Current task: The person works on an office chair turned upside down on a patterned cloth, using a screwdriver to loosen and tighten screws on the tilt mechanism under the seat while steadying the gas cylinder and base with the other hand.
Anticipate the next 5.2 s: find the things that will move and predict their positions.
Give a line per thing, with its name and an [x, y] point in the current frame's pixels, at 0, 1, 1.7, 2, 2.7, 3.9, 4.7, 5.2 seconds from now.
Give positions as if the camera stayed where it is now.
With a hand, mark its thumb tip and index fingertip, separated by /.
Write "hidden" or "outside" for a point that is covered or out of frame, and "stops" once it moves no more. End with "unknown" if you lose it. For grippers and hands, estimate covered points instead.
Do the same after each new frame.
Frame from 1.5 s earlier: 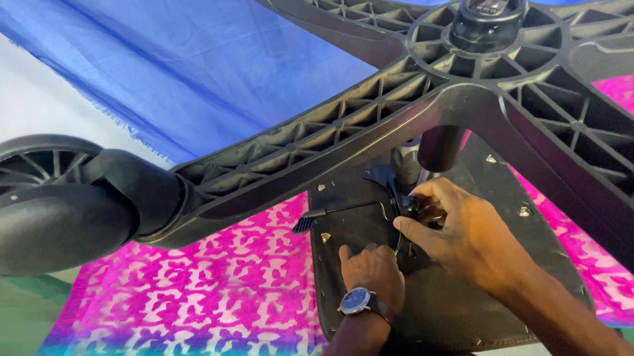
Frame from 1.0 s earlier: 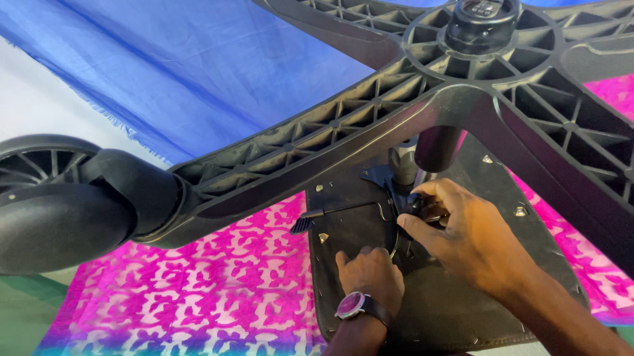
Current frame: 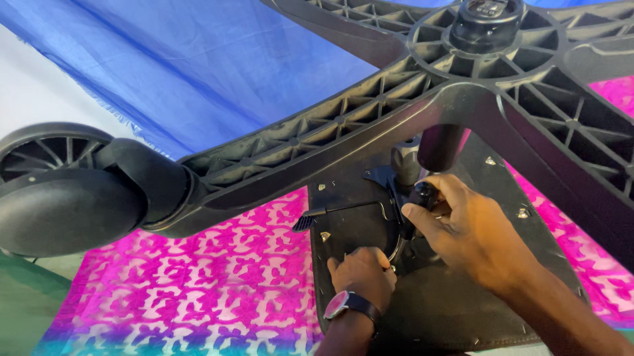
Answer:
black-handled screwdriver: [416, 209] [406, 215] [400, 216] [398, 218] [407, 218] [407, 220] [405, 213] [412, 216]
left hand: [388, 273]/[384, 271] [386, 267]/[383, 265] [386, 267]/[381, 266] [386, 268]/[382, 268] [400, 260]/[393, 262] [402, 257]/[391, 245] [405, 258]/[394, 239] [408, 253]/[395, 245]
right hand: [407, 208]/[427, 181] [394, 223]/[413, 195] [396, 226]/[395, 187] [393, 230]/[391, 184] [382, 218]/[417, 211] [385, 212]/[428, 212] [392, 213]/[410, 191] [400, 212]/[437, 212]

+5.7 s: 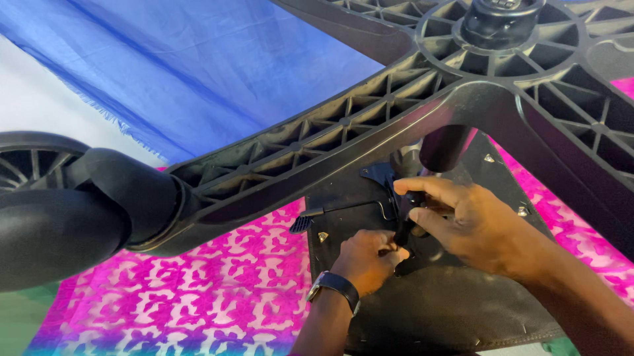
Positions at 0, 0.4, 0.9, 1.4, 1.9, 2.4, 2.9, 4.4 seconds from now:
left hand: [407, 254]/[400, 247] [408, 256]/[390, 249] [409, 262]/[397, 253] [406, 258]/[396, 253] [412, 259]/[388, 236] [423, 238]/[404, 228] [405, 251]/[409, 240] [406, 249]/[405, 239]
right hand: [413, 215]/[397, 184] [390, 212]/[429, 205] [402, 220]/[428, 213] [411, 215]/[392, 190] [390, 215]/[402, 193] [397, 205]/[441, 210] [405, 233]/[404, 202] [403, 222]/[391, 203]

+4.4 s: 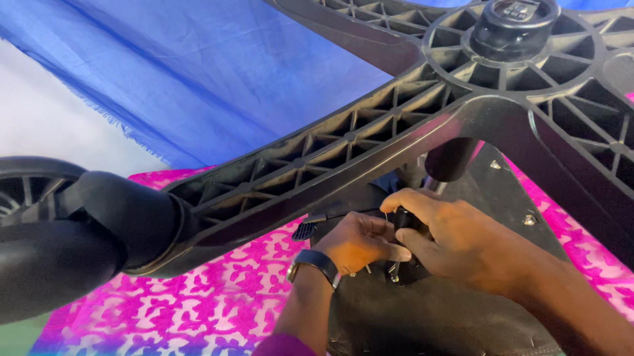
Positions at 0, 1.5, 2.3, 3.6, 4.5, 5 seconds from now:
left hand: [404, 256]/[403, 246] [408, 248]/[407, 233] [419, 260]/[387, 242] [410, 264]/[400, 247] [407, 253]/[390, 239] [409, 253]/[400, 225]
right hand: [401, 230]/[389, 210] [383, 232]/[393, 182] [387, 225]/[429, 215] [392, 234]/[401, 198] [396, 218]/[409, 181] [403, 218]/[406, 192]

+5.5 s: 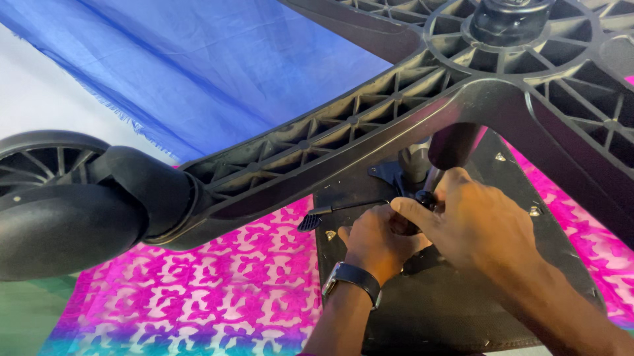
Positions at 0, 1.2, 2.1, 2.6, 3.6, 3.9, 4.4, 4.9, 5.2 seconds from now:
black-handled screwdriver: [419, 208] [421, 212] [414, 206] [416, 205] [419, 216] [421, 216] [409, 215] [415, 213] [408, 205]
left hand: [433, 236]/[418, 224] [432, 245]/[416, 223] [432, 236]/[411, 208] [428, 236]/[423, 220] [429, 247]/[409, 231] [428, 250]/[412, 228] [419, 248]/[405, 214] [421, 241]/[399, 228] [418, 237]/[395, 209]
right hand: [401, 209]/[451, 213] [401, 216]/[451, 224] [412, 202]/[416, 178] [396, 206]/[439, 203] [395, 215]/[441, 209] [394, 208]/[440, 217] [408, 216]/[410, 192] [392, 215]/[441, 208] [401, 216]/[418, 185]

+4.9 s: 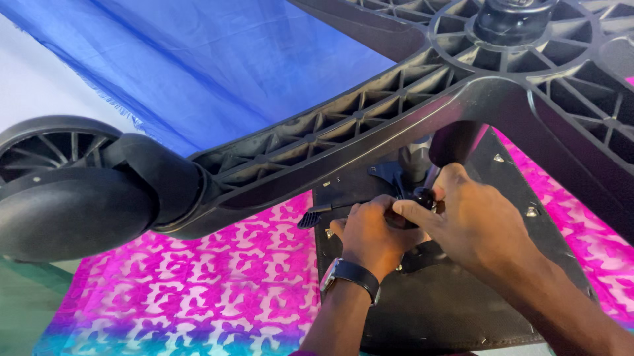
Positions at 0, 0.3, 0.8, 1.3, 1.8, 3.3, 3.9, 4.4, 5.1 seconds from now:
black-handled screwdriver: [418, 206] [411, 198] [416, 199] [413, 203] [410, 210] [410, 210] [420, 207] [413, 212] [404, 211]
left hand: [423, 234]/[401, 221] [420, 230]/[398, 202] [424, 230]/[401, 207] [416, 234]/[401, 213] [413, 241]/[403, 213] [416, 238]/[414, 219] [420, 238]/[413, 220] [427, 242]/[418, 221] [410, 244]/[412, 225]
right hand: [396, 207]/[444, 201] [405, 208]/[422, 178] [404, 201]/[433, 194] [408, 210]/[438, 213] [419, 221]/[415, 194] [408, 208]/[411, 183] [404, 206]/[445, 206] [408, 204]/[402, 166] [407, 220]/[410, 199]

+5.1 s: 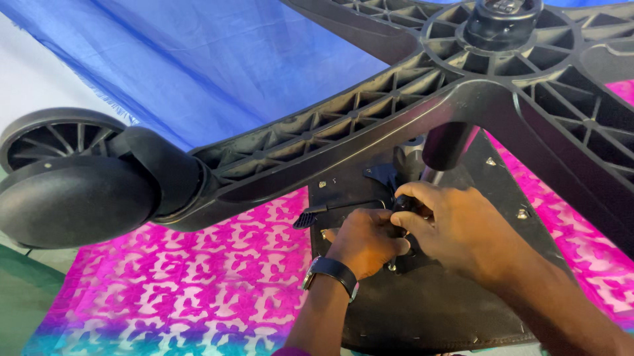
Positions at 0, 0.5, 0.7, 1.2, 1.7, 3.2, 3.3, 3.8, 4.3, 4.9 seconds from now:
black-handled screwdriver: [401, 214] [410, 214] [408, 211] [402, 217] [409, 208] [403, 209] [404, 207] [402, 209] [402, 213] [417, 211]
left hand: [407, 246]/[410, 228] [417, 244]/[405, 231] [412, 245]/[398, 227] [411, 249]/[407, 218] [414, 242]/[396, 229] [411, 241]/[404, 228] [411, 240]/[400, 226] [408, 243]/[399, 228] [415, 244]/[415, 216] [427, 248]/[405, 229]
right hand: [403, 222]/[407, 202] [389, 213]/[431, 216] [389, 211]/[421, 190] [408, 216]/[395, 190] [405, 210]/[425, 190] [394, 209]/[404, 184] [393, 208]/[414, 194] [390, 216]/[417, 190] [404, 213]/[399, 180] [391, 211]/[442, 210]

